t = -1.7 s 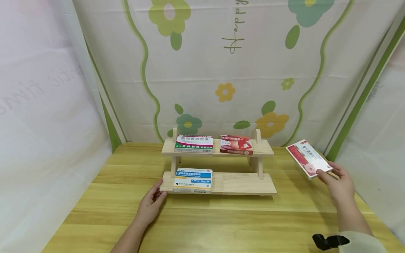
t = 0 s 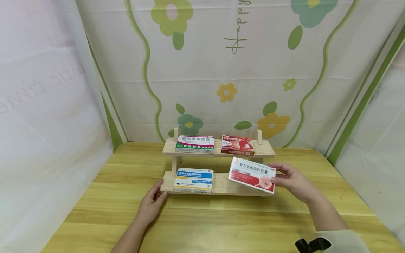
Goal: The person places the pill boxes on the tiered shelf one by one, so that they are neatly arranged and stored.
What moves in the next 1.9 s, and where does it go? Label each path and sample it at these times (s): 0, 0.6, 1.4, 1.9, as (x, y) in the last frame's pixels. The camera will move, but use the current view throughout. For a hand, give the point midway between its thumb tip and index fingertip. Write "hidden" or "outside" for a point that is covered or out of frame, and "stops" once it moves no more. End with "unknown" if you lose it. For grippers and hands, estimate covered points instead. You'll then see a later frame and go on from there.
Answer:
white and red pill box: (252, 175) (240, 184) (238, 182) (236, 183)
right hand: (269, 175) (256, 180) (251, 178) (250, 179)

